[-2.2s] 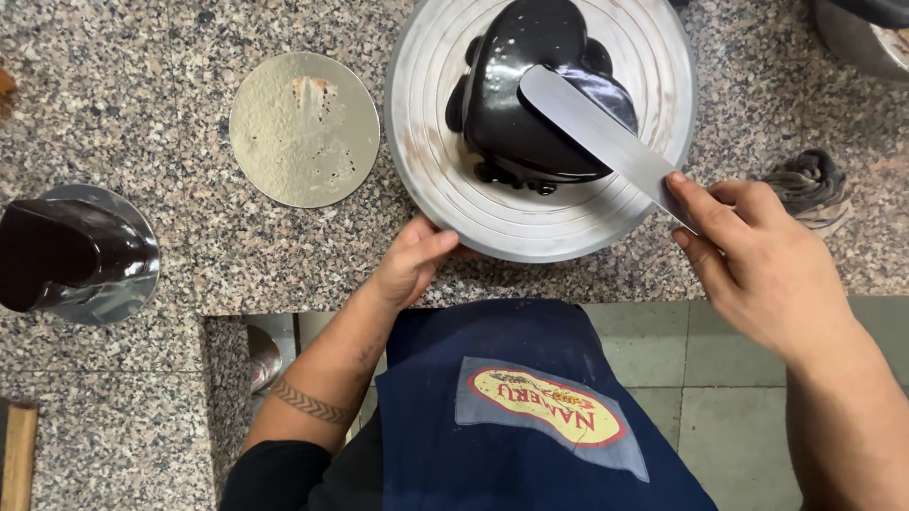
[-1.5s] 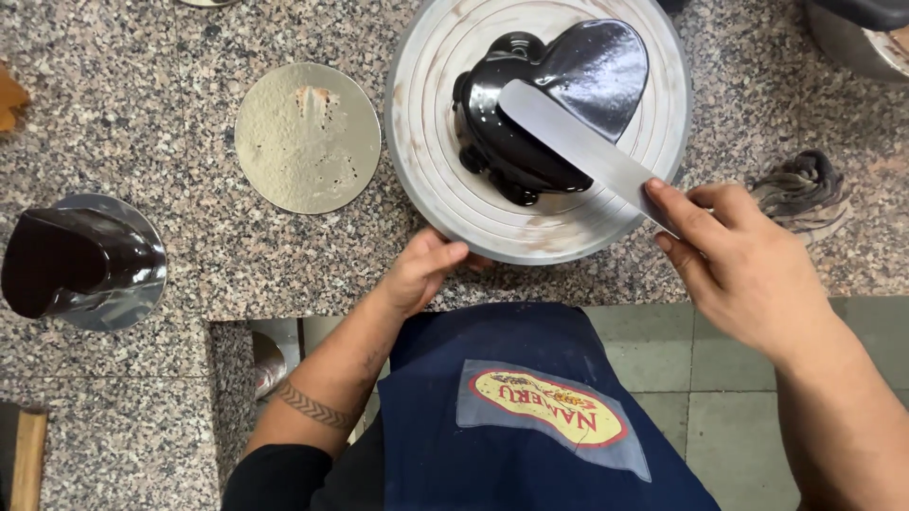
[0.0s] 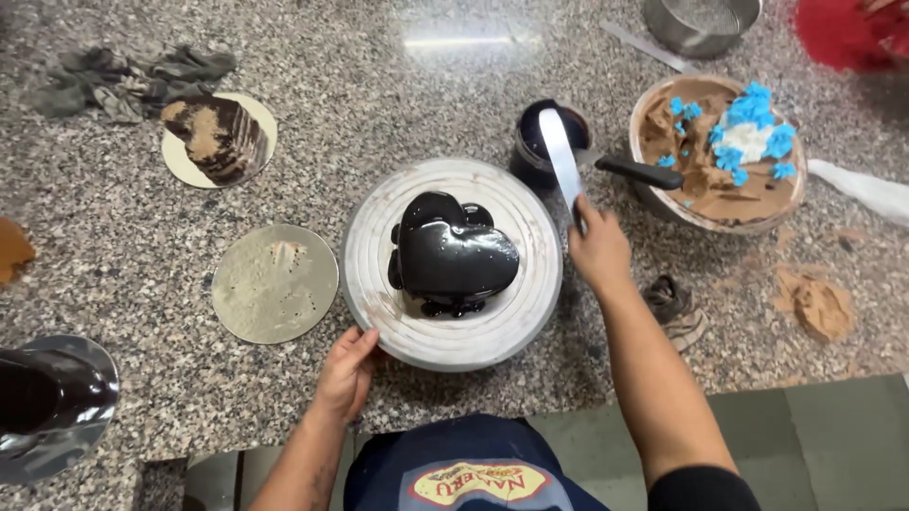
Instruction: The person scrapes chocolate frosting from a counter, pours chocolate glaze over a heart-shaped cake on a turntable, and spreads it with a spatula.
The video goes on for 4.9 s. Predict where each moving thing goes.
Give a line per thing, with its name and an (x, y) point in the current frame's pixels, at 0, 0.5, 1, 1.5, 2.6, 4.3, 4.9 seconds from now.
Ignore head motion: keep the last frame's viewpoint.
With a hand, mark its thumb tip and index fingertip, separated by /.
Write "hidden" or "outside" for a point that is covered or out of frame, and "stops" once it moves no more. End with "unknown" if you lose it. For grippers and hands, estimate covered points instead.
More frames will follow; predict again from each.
long metal palette knife: (565, 170) (593, 272) (566, 284) (560, 254) (661, 290) (556, 242) (430, 277)
round metal cake turntable: (452, 263) (429, 279) (429, 279) (429, 279) (441, 280) (472, 265) (449, 264)
glazed heart-shaped chocolate cake: (452, 253) (430, 272) (430, 272) (430, 272) (433, 271) (463, 263) (439, 258)
left hand: (370, 331)/(384, 323) (374, 378)/(361, 362) (379, 389)/(357, 373) (377, 391)/(353, 371) (405, 376)/(422, 371) (415, 340)/(422, 339) (423, 361)/(437, 349)
right hand: (573, 228)/(581, 198) (596, 317)/(599, 289) (567, 318)/(571, 287) (570, 303)/(571, 271) (634, 330)/(647, 308) (572, 241)/(596, 265) (471, 263)/(431, 262)

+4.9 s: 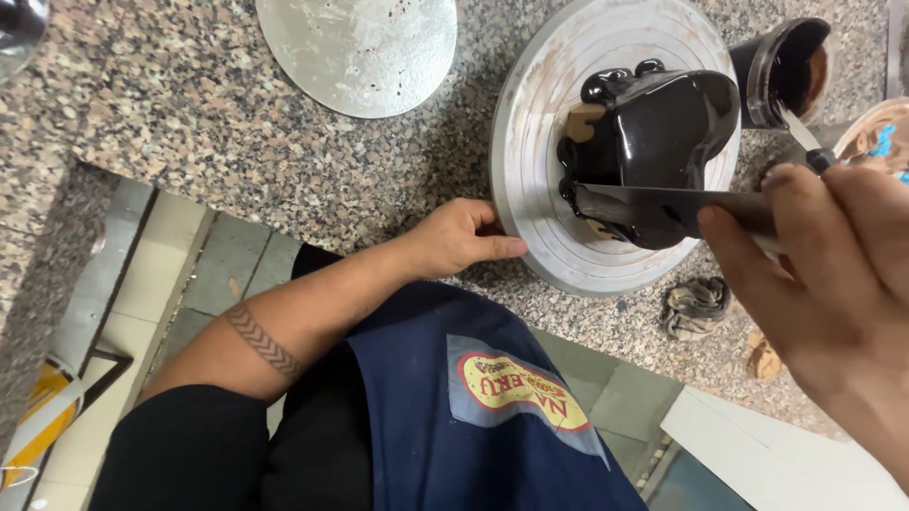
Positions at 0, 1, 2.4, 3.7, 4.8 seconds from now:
long metal palette knife: (703, 213) (768, 111) (790, 117) (734, 162) (733, 190)
round metal cake turntable: (615, 145) (628, 150) (633, 147) (637, 154) (629, 146)
glazed heart-shaped chocolate cake: (656, 153) (663, 172) (667, 166) (674, 158) (663, 144)
left hand: (518, 248)/(530, 235) (532, 257)/(540, 247) (535, 253)/(543, 243) (535, 251)/(548, 243) (521, 232)/(535, 222)
right hand: (815, 248)/(732, 198) (779, 164)/(780, 130) (818, 126)/(818, 148) (761, 173)/(787, 156) (754, 218)/(759, 189)

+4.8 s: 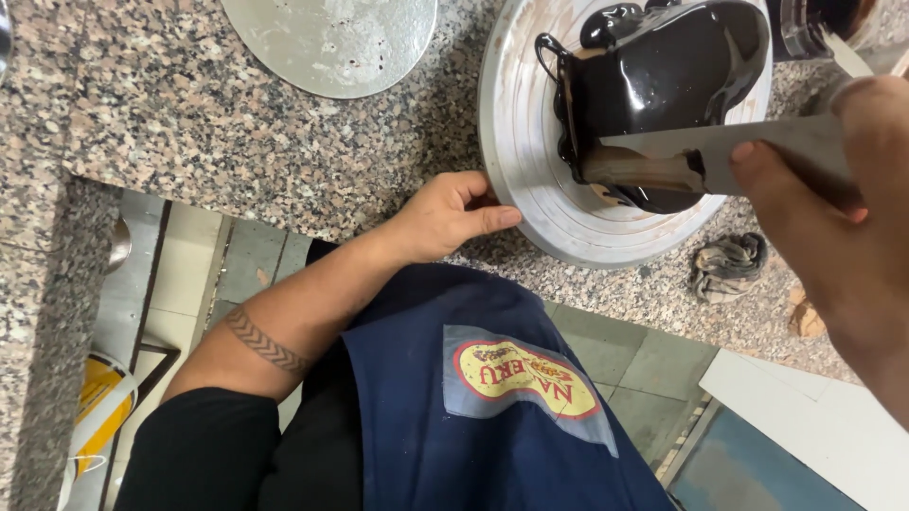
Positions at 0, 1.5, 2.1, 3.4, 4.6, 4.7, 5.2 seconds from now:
long metal palette knife: (739, 159) (729, 162) (754, 126) (731, 194) (736, 205) (737, 214) (739, 255)
round metal cake turntable: (625, 106) (627, 118) (623, 119) (614, 115) (611, 113) (609, 111) (602, 110)
left hand: (512, 217)/(527, 202) (498, 173)/(500, 175) (501, 198)/(512, 184) (494, 184)/(507, 165) (486, 153)/(494, 148) (485, 150)/(492, 147) (479, 140)/(486, 138)
right hand: (763, 190)/(769, 155) (752, 171)/(800, 140) (765, 140)/(797, 112) (756, 229)/(758, 184) (751, 232)/(777, 190) (751, 242)/(779, 196) (757, 275)/(781, 270)

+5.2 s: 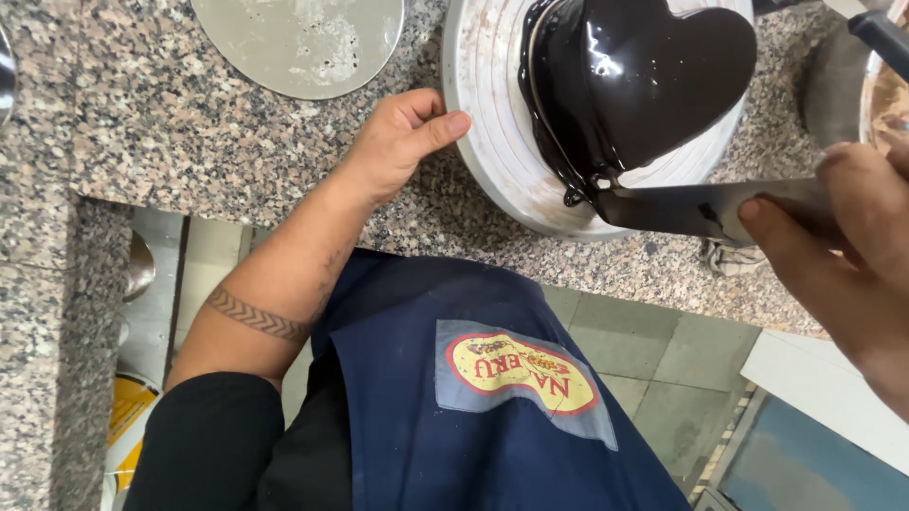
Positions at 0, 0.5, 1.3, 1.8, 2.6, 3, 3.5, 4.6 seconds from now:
long metal palette knife: (746, 212) (795, 228) (700, 202) outside (756, 20) (672, 126) (672, 116) (682, 123)
round metal cake turntable: (596, 78) (590, 60) outside outside outside outside outside (548, 10)
glazed heart-shaped chocolate cake: (639, 71) (633, 52) outside outside outside outside outside outside
left hand: (461, 122)/(472, 120) (462, 133)/(472, 125) (490, 177)/(499, 144) (486, 178)/(478, 149) (477, 164)/(481, 127) (490, 183)/(501, 153) (416, 69)/(430, 61) unknown
right hand: (767, 231)/(796, 223) (816, 277)/(820, 256) (692, 256)/(682, 245) (800, 36)/outside (745, 79)/(745, 56) (663, 165)/(664, 147) (664, 157)/(660, 142) (667, 165)/(665, 153)

